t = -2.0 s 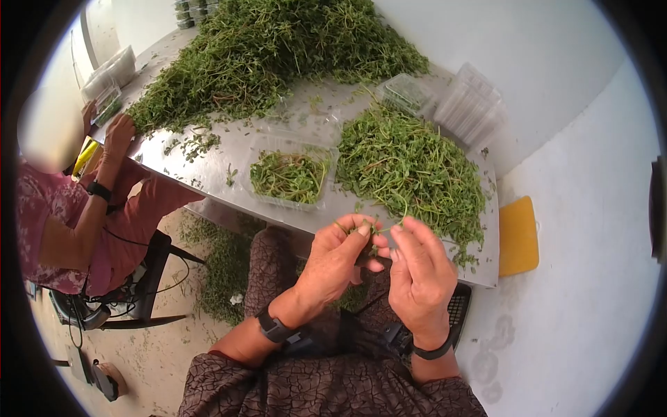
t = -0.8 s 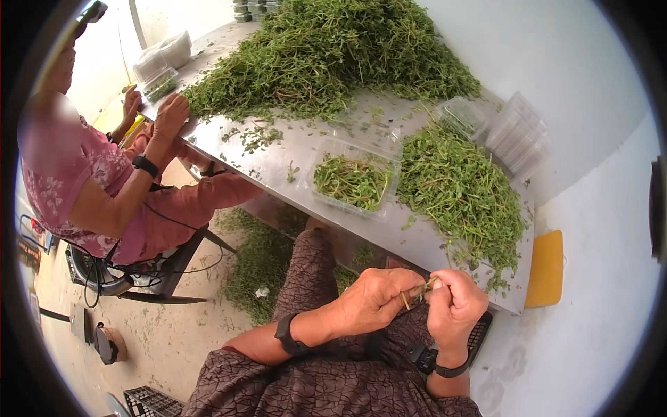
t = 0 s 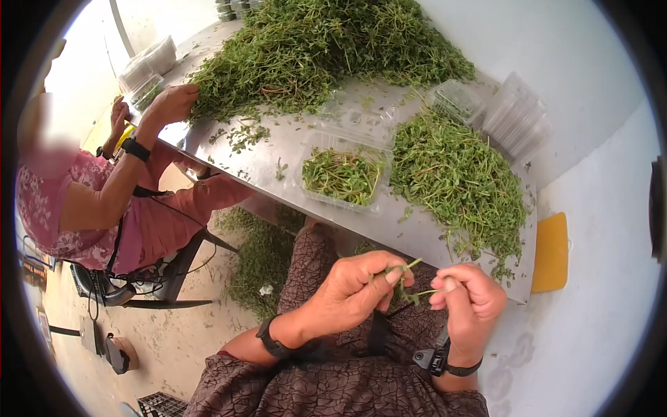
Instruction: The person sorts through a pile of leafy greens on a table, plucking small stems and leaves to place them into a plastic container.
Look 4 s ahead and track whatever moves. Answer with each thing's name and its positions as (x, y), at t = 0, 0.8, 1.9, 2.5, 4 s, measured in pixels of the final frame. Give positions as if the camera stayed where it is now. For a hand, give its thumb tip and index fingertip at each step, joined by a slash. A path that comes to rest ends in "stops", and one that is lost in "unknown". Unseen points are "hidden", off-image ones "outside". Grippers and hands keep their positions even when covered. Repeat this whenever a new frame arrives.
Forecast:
small bunch of green sprigs: (402, 284) (361, 162) hidden hidden hidden
left hand: (399, 275)/(413, 278) (358, 159)/(359, 149) (359, 197)/(372, 186) (379, 201)/(371, 190) (275, 209)/(281, 194)
right hand: (446, 279)/(438, 273) (434, 272)/(431, 264) (424, 269)/(421, 264) (427, 268)/(419, 266) (431, 207)/(430, 200)

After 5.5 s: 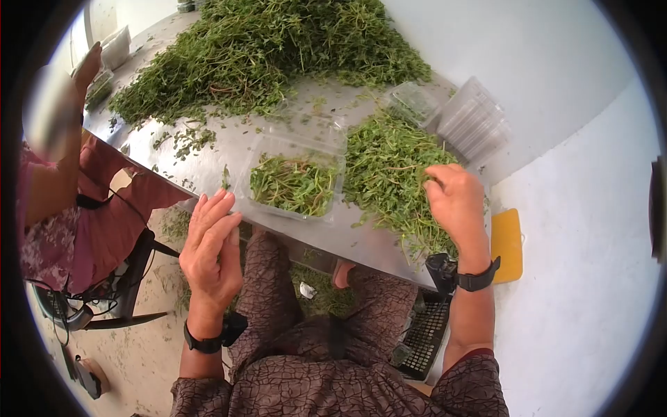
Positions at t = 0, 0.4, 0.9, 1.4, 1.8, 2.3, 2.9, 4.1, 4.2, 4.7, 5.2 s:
leafy sprigs with reddish stem: (427, 177) (446, 172) (426, 190) (371, 182) (300, 164) (276, 168) hidden hidden hidden hidden hidden
left hand: (229, 228)/(237, 216) (230, 230)/(238, 220) (268, 248)/(274, 228) (229, 233)/(224, 204) unknown
right hand: (431, 183)/(429, 174) (449, 171)/(443, 167) (429, 185)/(420, 178) (382, 178)/(368, 169) (307, 160)/(302, 164) (313, 179)/(309, 164) (263, 221)/(268, 201) (405, 196)/(401, 175) (428, 212)/(425, 194) (444, 215)/(442, 213) (451, 203)/(455, 200)

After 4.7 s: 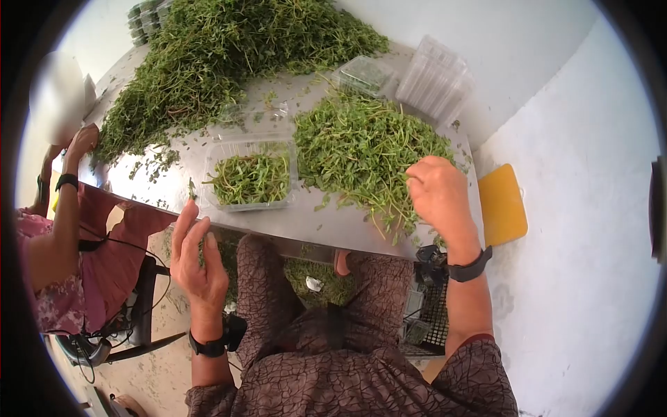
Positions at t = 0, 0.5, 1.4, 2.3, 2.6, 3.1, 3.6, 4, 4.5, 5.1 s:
broad-leaved green sprigs: hidden (422, 164) (439, 147) (339, 200) (322, 206) (281, 225) (296, 240) (307, 247) (309, 259) (294, 248)
left hand: (204, 237)/(206, 218) (203, 238)/(205, 223) (243, 244)/(252, 229) (342, 222)/(330, 176) (334, 225)/(331, 186) (268, 213)/(289, 211) (295, 236)/(318, 238) (310, 250)/(318, 249) (313, 271)/(311, 270) (297, 256)/(303, 252)
right hand: (413, 180)/(411, 178) (420, 166)/(425, 162) (440, 137)/(434, 134) (342, 204)/(341, 198) (327, 234)/(329, 209) (317, 255)/(312, 229) (318, 253)/(320, 231) (336, 257)/(336, 252) (336, 255)/(335, 253) (320, 261)/(314, 255)

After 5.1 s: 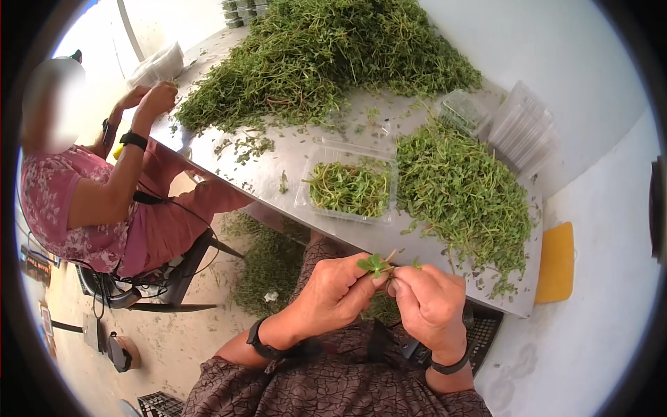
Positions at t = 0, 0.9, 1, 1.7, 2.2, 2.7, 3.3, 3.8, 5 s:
broad-leaved green sprigs: (379, 265) (360, 169) hidden hidden hidden hidden hidden hidden hidden
left hand: (382, 273)/(387, 270) (345, 174)/(353, 162) (347, 173)/(362, 155) (291, 210)/(301, 181) (298, 219)/(301, 198) (303, 228)/(304, 212) (308, 230)/(304, 216) (308, 226)/(304, 214) (315, 232)/(308, 212)
right hand: (398, 282)/(396, 275) (404, 283)/(409, 272) (404, 282)/(410, 272) (400, 280)/(404, 272) (395, 286)/(397, 280) (364, 266)/(354, 247) (328, 243)/(320, 212) (327, 241)/(319, 217) (419, 251)/(417, 242)

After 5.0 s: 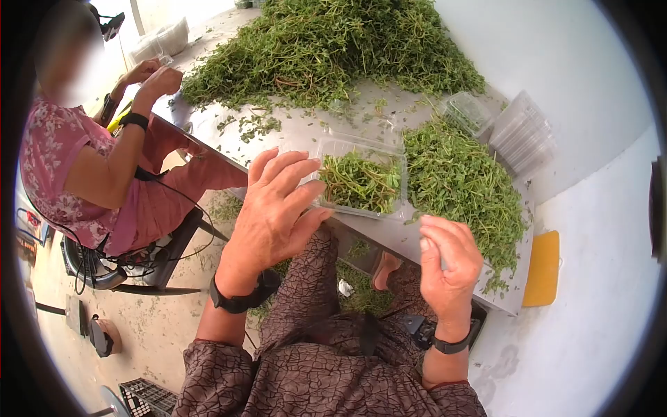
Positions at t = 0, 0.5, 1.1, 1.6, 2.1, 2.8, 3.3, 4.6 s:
short green sprig: hidden hidden hidden hidden (399, 298) (413, 300) (394, 294) (426, 272)
left hand: (323, 214)/(319, 192) (339, 267)/(347, 257) (367, 291)/(364, 286) (395, 278)/(415, 264) (381, 307)/(389, 300) (408, 306)/(416, 297) (393, 291)/(395, 292) (428, 267)/(441, 265)
right hand: (425, 240)/(425, 230) (484, 237)/(489, 224) (462, 220)/(467, 224) (441, 262)/(440, 258) (407, 304)/(407, 301) (421, 293)/(419, 287) (472, 225)/(476, 210) (520, 180)/(515, 178)

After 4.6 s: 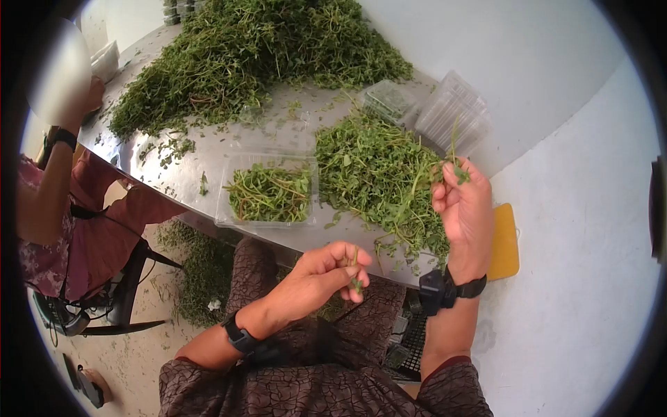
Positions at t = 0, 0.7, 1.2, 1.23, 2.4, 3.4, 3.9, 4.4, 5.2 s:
long-stemmed leafy sprig: (454, 167) (359, 256) (334, 260) (334, 261) (254, 193) hidden hidden hidden hidden
thin pale green stem: hidden hidden hidden hidden hidden (285, 222) (280, 221) (307, 206) (314, 304)
left hand: (355, 270)/(369, 265) (333, 233)/(370, 246) (338, 252)/(353, 263) (337, 252)/(352, 263) (253, 183)/(256, 167) (246, 214)/(261, 182) (257, 217)/(265, 204) (256, 205)/(264, 183) (299, 308)/(308, 291)
right hand: (446, 162)/(440, 161) (366, 250)/(367, 242) (365, 280)/(368, 265) (370, 279)/(373, 263) (351, 294)/(352, 286) (327, 286)/(333, 269) (283, 247)/(284, 224) (329, 220)/(326, 209) (329, 306)/(329, 297)

